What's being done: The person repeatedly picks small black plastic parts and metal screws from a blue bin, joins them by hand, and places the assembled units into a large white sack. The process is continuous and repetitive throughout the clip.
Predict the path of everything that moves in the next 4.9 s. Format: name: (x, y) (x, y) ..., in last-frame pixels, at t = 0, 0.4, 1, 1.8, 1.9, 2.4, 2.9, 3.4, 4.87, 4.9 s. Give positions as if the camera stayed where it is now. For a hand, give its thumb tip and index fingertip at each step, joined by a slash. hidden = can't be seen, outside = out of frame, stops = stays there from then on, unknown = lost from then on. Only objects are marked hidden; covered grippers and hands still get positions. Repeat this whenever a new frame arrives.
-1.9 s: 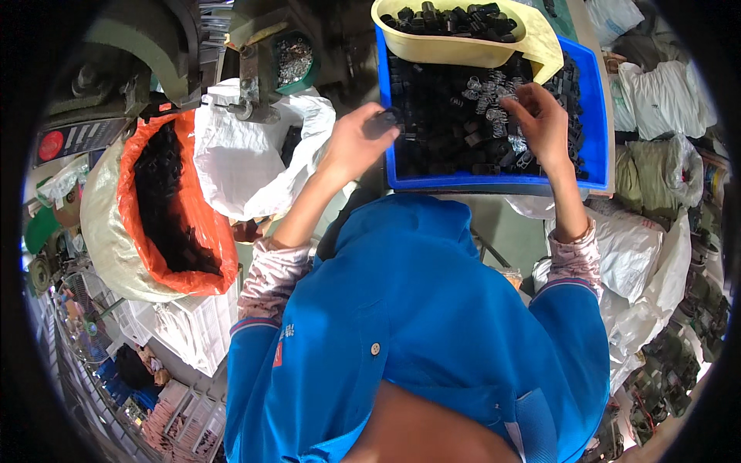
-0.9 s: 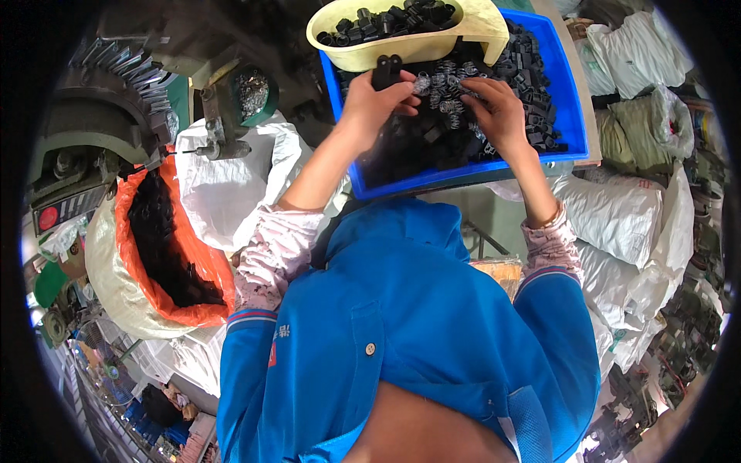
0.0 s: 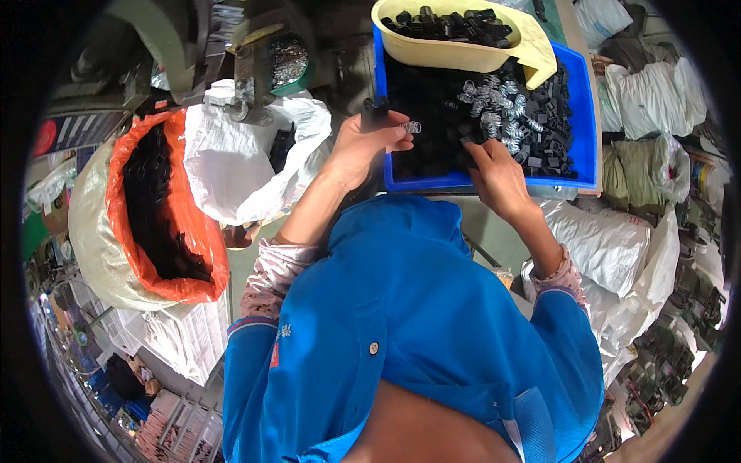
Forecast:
black plastic hook handle: (373, 119) (355, 124) (405, 132) (355, 134) (351, 138) (313, 137) (322, 157) (347, 163) (321, 128) (315, 131)
small metal coil spring: (412, 127) (395, 128) (439, 133) (387, 124) (375, 126) (369, 114) (363, 102) (356, 117) hidden hidden
small black plastic cap: (470, 141) (436, 133) (530, 127) (407, 121) (393, 121) (364, 117) (376, 94) (362, 101) hidden hidden
left hand: (399, 130)/(402, 119) (388, 136)/(387, 123) (428, 130)/(430, 128) (382, 133)/(377, 122) (373, 133)/(367, 124) (341, 126)/(343, 124) (313, 135)/(328, 123) (351, 150)/(356, 128) (331, 133)/(317, 148) (326, 136)/(310, 150)
right hand: (478, 167)/(472, 148) (444, 120)/(428, 118) (515, 120)/(520, 114) (421, 119)/(415, 111) (407, 120)/(399, 110) (374, 123)/(362, 105) (388, 86)/(375, 83) (370, 88)/(363, 87) (425, 5)/outside outside

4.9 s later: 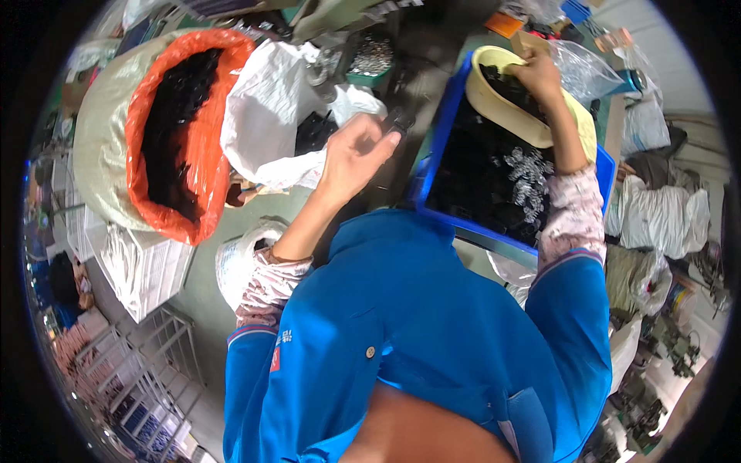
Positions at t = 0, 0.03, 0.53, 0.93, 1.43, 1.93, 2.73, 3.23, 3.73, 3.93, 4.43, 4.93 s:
black plastic hook handle: (386, 131) (379, 130) (326, 120) (306, 110) (297, 75) (308, 74) (300, 71) hidden hidden hidden hidden hidden
black plastic hinge piece: hidden hidden (372, 101) (338, 94) (326, 67) (339, 67) (324, 60) hidden hidden hidden hidden hidden
black plastic hook handle: hidden hidden hidden hidden hidden hidden hidden hidden (154, 138) (138, 148) (280, 122) (418, 126)
left hand: (393, 140)/(373, 146) (387, 139)/(366, 145) (336, 132)/(317, 139) (312, 122)/(296, 120) (297, 89)/(302, 65) (306, 85)/(317, 63) (299, 85)/(295, 73) (191, 170)/(189, 159) (140, 144)/(141, 136) (134, 144)/(139, 129) (258, 89)/(282, 78) (438, 139)/(436, 135)
right hand: (510, 66)/(520, 57) (515, 62)/(523, 52) (381, 103)/(375, 94) (347, 102)/(342, 85) (330, 78)/(327, 61) (339, 75)/(341, 61) (407, 69)/(404, 59) (400, 53)/(399, 48) (320, 61)/(320, 60) (312, 61)/(314, 61) (466, 150)/(463, 135) (462, 154)/(461, 146)

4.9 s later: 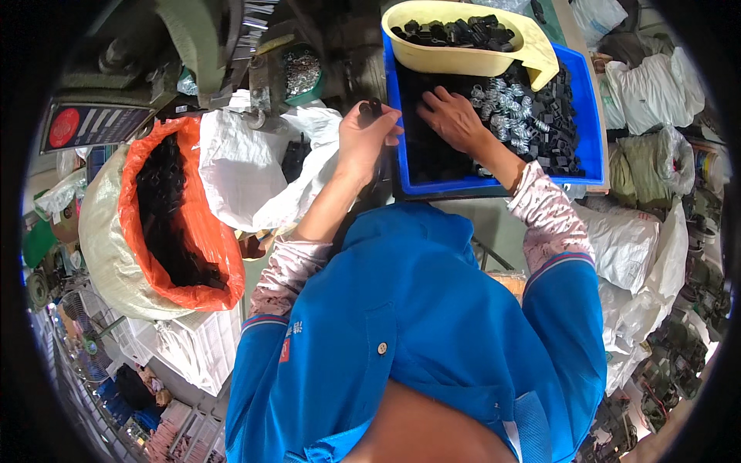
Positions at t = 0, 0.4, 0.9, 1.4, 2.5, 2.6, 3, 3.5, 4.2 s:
black plastic hook handle: (369, 113) (401, 124) (391, 131) (437, 124) (472, 106) (473, 106) (449, 101) (351, 121) (320, 142)
small metal coil spring: hidden hidden hidden (466, 132) (506, 105) (507, 105) (484, 97) (374, 100) hidden
small black plastic cap: hidden hidden hidden hidden hidden hidden hidden (385, 96) (359, 117)
left hand: (394, 116)/(391, 113) (418, 130)/(407, 116) (410, 138)/(401, 115) (459, 135)/(455, 119) (503, 100)/(498, 100) (503, 103)/(500, 100) (476, 117)/(473, 95) (385, 116)/(364, 90) (339, 132)/(333, 128)
right hand: (430, 118)/(425, 111) (433, 115)/(436, 111) (465, 117)/(464, 111) (476, 134)/(469, 125) (516, 121)/(515, 112) (527, 120)/(527, 109) (494, 104)/(493, 93) (396, 103)/(377, 83) (373, 123)/(365, 108)

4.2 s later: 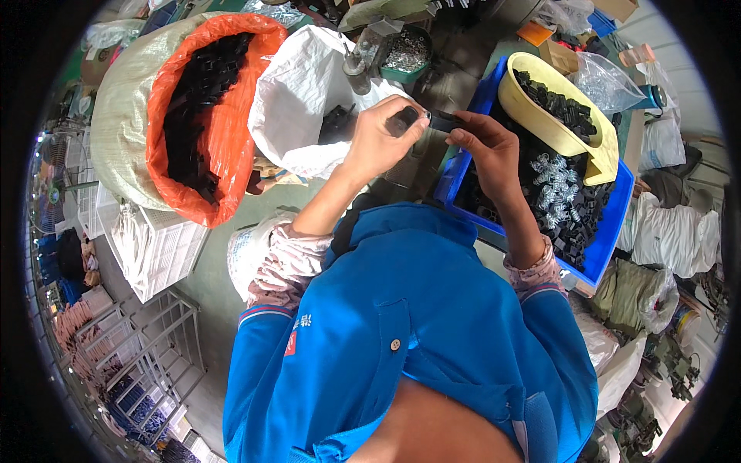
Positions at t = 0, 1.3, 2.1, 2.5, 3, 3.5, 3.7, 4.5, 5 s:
black plastic hook handle: (401, 122) (416, 170) (438, 164) (447, 162) (433, 159) (430, 162) (431, 161) (429, 159) (445, 144)
small black plastic cap: (445, 122) (449, 128) (469, 134) (478, 135) (463, 131) (457, 135) (459, 133) (449, 140) hidden
left hand: (423, 123)/(419, 117) (428, 167)/(437, 148) (457, 157)/(461, 148) (464, 159)/(465, 147) (446, 157)/(451, 144) (444, 162)/(446, 148) (445, 160)/(447, 146) (443, 160)/(437, 141) (454, 161)/(442, 144)
right hand: (455, 134)/(453, 117) (464, 127)/(456, 118) (479, 133)/(477, 125) (485, 135)/(485, 129) (468, 138)/(472, 131) (463, 137)/(464, 130) (461, 138)/(463, 129) (453, 150)/(454, 143) (467, 147)/(468, 143)

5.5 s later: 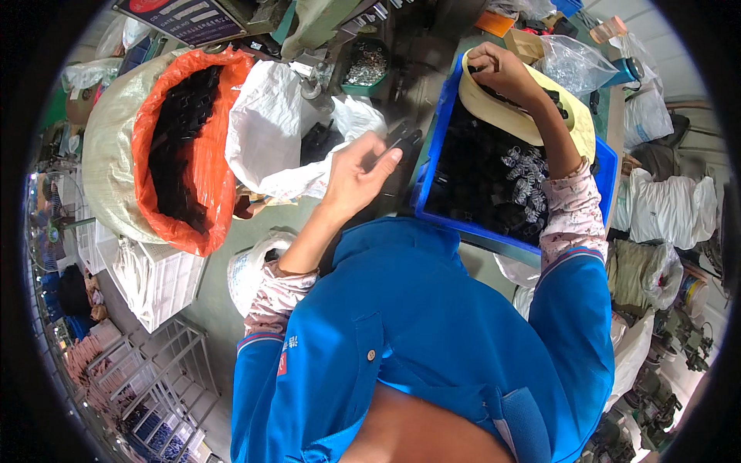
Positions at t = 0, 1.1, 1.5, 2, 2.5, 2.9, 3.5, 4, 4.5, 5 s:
black plastic hook handle: (391, 148) (349, 131) (320, 131) (314, 119) (312, 95) (316, 89) (306, 92) (282, 143) hidden hidden
black plastic hinge piece: hidden (383, 110) (343, 110) (333, 103) (319, 83) (331, 79) (315, 80) hidden hidden hidden
black plastic hook handle: hidden hidden hidden hidden hidden hidden hidden hidden (188, 145) (209, 127)
left hand: (395, 154)/(380, 158) (344, 145)/(325, 146) (311, 140)/(291, 143) (300, 129)/(281, 128) (289, 103)/(295, 81) (296, 98)/(303, 78) (288, 101)/(290, 87) (223, 124)/(221, 112) (195, 151)/(193, 139) (185, 116)/(206, 101)
right hand: (474, 74)/(474, 63) (398, 113)/(393, 101) (353, 115)/(351, 99) (338, 112)/(333, 96) (327, 93)/(321, 77) (335, 91)/(334, 75) (388, 83)/(388, 73) (404, 75)/(404, 66) (354, 78)/(356, 75) (311, 84)/(314, 82)

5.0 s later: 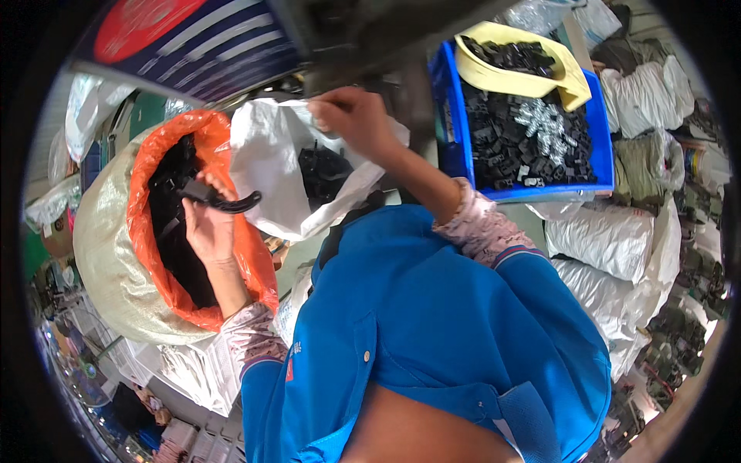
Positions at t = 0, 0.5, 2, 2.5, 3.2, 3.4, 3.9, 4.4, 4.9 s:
black plastic hook handle: (215, 199) (388, 153) (461, 158) (465, 149) (468, 155) (499, 148) (499, 142) (493, 153) (446, 133)
small black plastic cap: hidden hidden (540, 164) (519, 152) hidden hidden hidden hidden hidden
small metal coil spring: hidden hidden hidden hidden (544, 146) (546, 154) (522, 150) (523, 155) hidden
left hand: (184, 200)/(199, 175) (404, 138)/(398, 133) (483, 149)/(480, 136) (489, 156)/(483, 135) (491, 157)/(488, 139) (521, 154)/(515, 136) (520, 144)/(514, 142) (520, 160)/(508, 148) (475, 128)/(465, 115)
right hand: (315, 113)/(316, 110) (504, 120)/(497, 107) (545, 181)/(538, 171) (517, 161)/(523, 148) (548, 155)/(551, 146) (551, 160)/(548, 152) (540, 171)/(541, 161) (530, 162)/(527, 151) (530, 145)/(526, 137)

